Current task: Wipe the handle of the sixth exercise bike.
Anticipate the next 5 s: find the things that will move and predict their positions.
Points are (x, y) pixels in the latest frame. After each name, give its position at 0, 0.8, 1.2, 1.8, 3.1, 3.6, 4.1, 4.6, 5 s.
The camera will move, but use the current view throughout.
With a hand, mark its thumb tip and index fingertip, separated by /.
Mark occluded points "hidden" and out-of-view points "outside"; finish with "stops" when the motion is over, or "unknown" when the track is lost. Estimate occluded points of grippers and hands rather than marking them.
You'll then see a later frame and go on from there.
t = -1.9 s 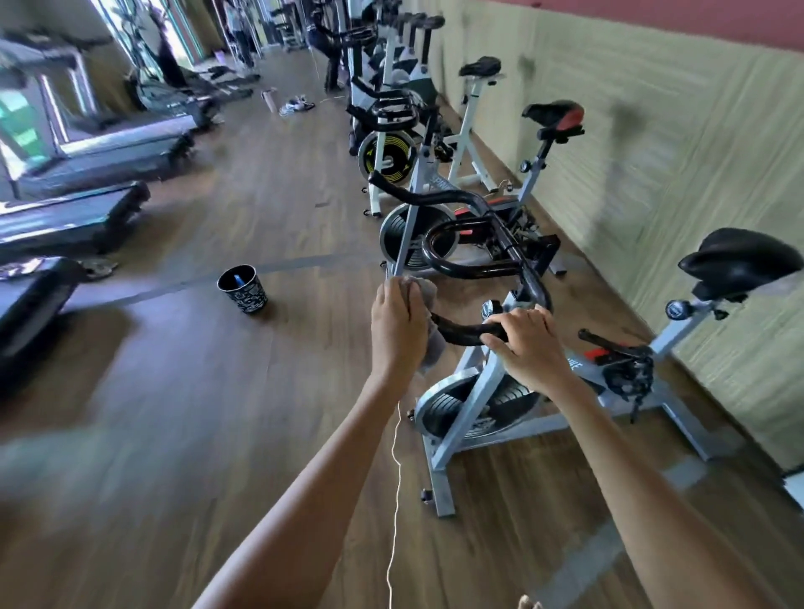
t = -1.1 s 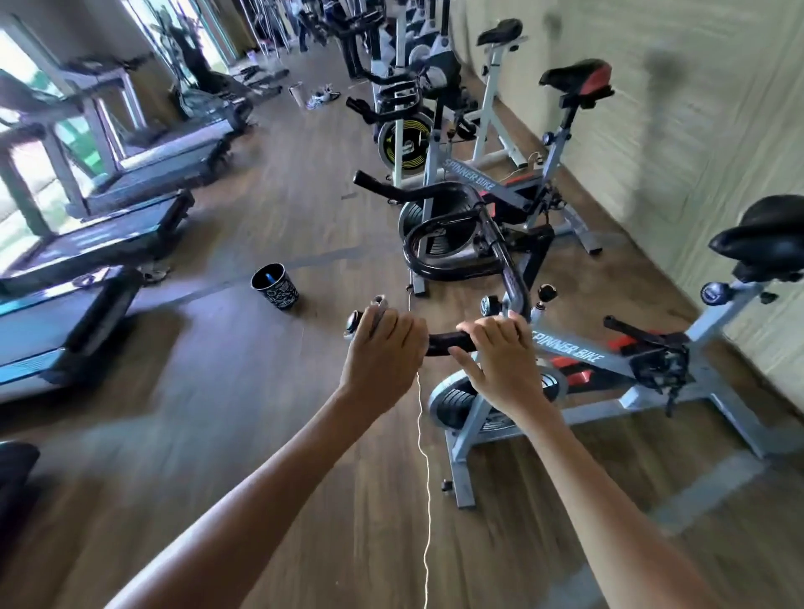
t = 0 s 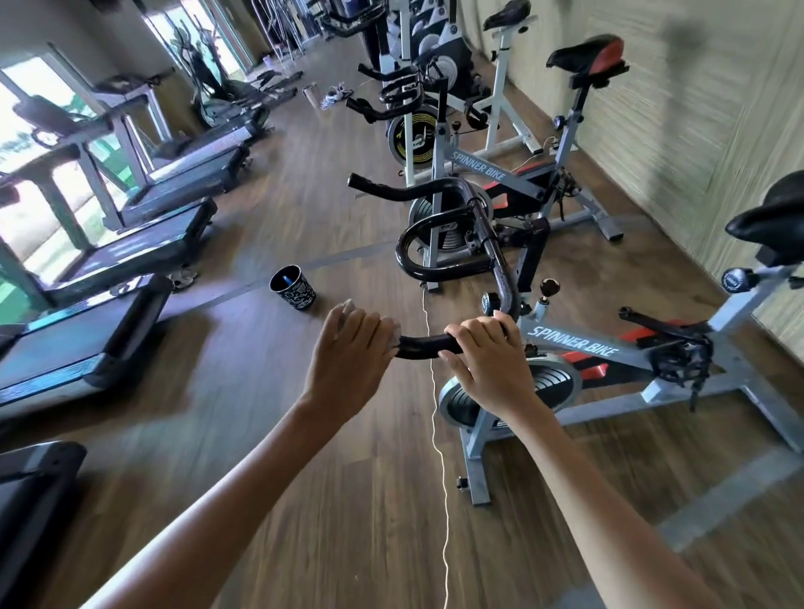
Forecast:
gray cleaning rag: (391, 331) (358, 320) (366, 342) (356, 340) (392, 361) (399, 362) (419, 368) (414, 357) (422, 358)
left hand: (389, 340)/(384, 325) (398, 340)/(396, 319) (395, 344)/(368, 327) (371, 339)/(330, 336) (414, 357)/(375, 351) (399, 367)/(397, 340) (392, 374)/(376, 336) (369, 348)/(360, 322) (370, 348)/(363, 322)
right hand: (447, 347)/(458, 331) (442, 346)/(454, 331) (443, 353)/(453, 324) (454, 354)/(457, 332) (462, 348)/(454, 330) (460, 367)/(450, 334) (418, 369)/(446, 325) (416, 360)/(432, 328) (431, 359)/(438, 331)

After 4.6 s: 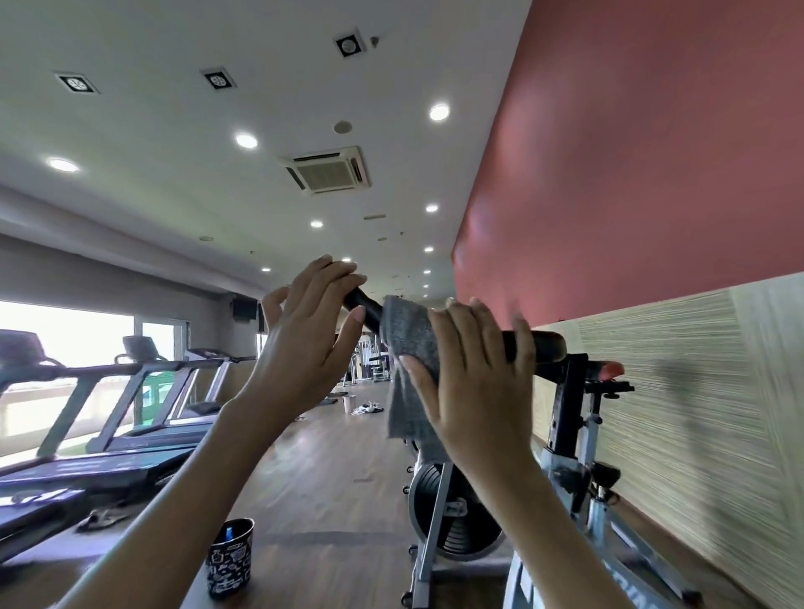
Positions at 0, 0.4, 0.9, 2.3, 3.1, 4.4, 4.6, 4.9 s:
gray cleaning rag: (410, 358) (422, 353) (506, 349) (519, 354) (493, 352) (435, 338) (445, 342) (513, 333)
left hand: (356, 304)/(359, 278) (358, 305)/(362, 286) (366, 312)/(366, 290) (455, 342)/(456, 318) (424, 323)/(396, 281) (373, 300)/(364, 317) (375, 304)/(368, 313) (408, 337)/(398, 339)
right hand: (412, 351)/(446, 312) (437, 344)/(453, 308) (523, 331)/(538, 313) (568, 350)/(554, 325) (501, 337)/(504, 316) (445, 325)/(455, 346) (468, 323)/(472, 344) (507, 318)/(520, 335)

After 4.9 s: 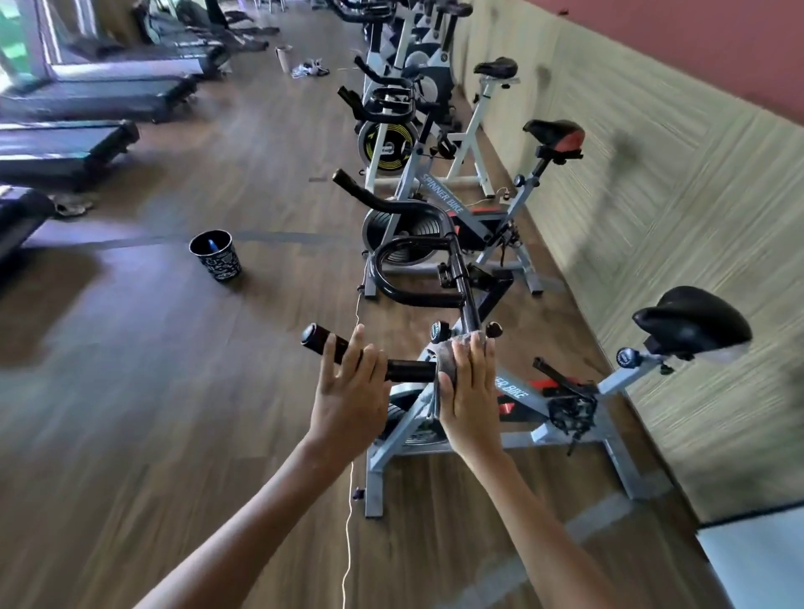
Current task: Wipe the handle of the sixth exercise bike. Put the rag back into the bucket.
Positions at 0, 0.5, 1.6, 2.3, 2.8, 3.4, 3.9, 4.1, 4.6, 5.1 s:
gray cleaning rag: (447, 362) (461, 349) (440, 366) (409, 372) (316, 464) (139, 350) (120, 255) (97, 225) (63, 190) (79, 154)
left hand: (375, 382)/(367, 364) (390, 376)/(376, 365) (347, 370)/(323, 323) (347, 391)/(329, 341) (233, 489)/(223, 490) (64, 386)/(67, 401) (47, 271)/(47, 285) (39, 244)/(38, 259) (5, 194)/(1, 207) (35, 145)/(33, 155)
right hand: (444, 367)/(455, 343) (463, 338)/(476, 310) (444, 370)/(450, 351) (427, 385)/(419, 357) (310, 444)/(297, 439) (140, 334)/(120, 334) (120, 245)/(104, 246) (95, 219)/(78, 217) (55, 185)/(57, 187) (78, 147)/(79, 148)

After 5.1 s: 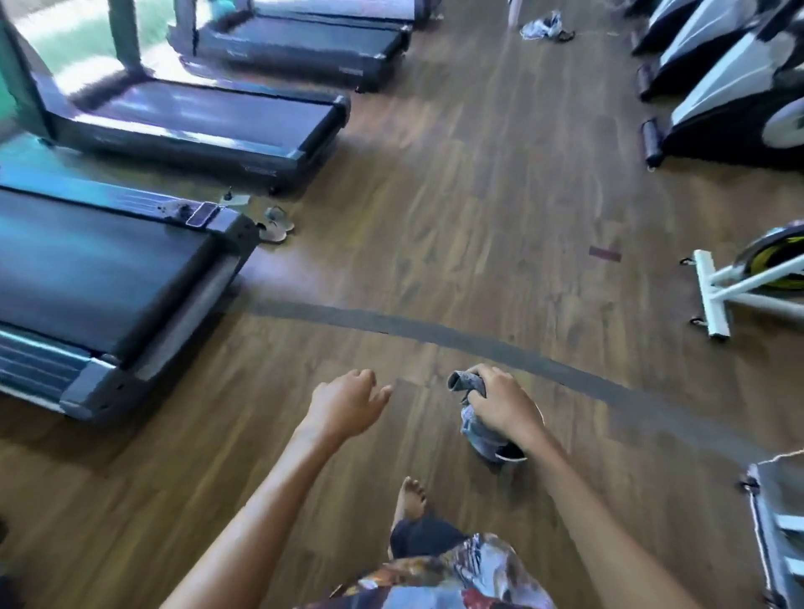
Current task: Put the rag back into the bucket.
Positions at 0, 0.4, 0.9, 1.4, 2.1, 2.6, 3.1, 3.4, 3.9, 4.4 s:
gray cleaning rag: (475, 414) (496, 296) (487, 282) (528, 280) (561, 272) (601, 221) (581, 247) (502, 307) (473, 405) (474, 410)
left hand: (389, 382)/(369, 388) (457, 253)/(446, 256) (504, 248)/(503, 252) (520, 268)/(533, 286) (565, 258)/(579, 280) (604, 203)/(621, 223) (594, 237)/(607, 244) (511, 305)/(522, 310) (479, 395)/(487, 401) (472, 401)/(485, 409)
right hand: (476, 395)/(464, 380) (505, 283)/(503, 273) (505, 281)/(514, 278) (546, 271)/(564, 278) (570, 286)/(607, 290) (621, 239)/(668, 219) (586, 263)/(599, 263) (503, 316)/(508, 317) (477, 413)/(484, 419) (476, 417)/(486, 424)

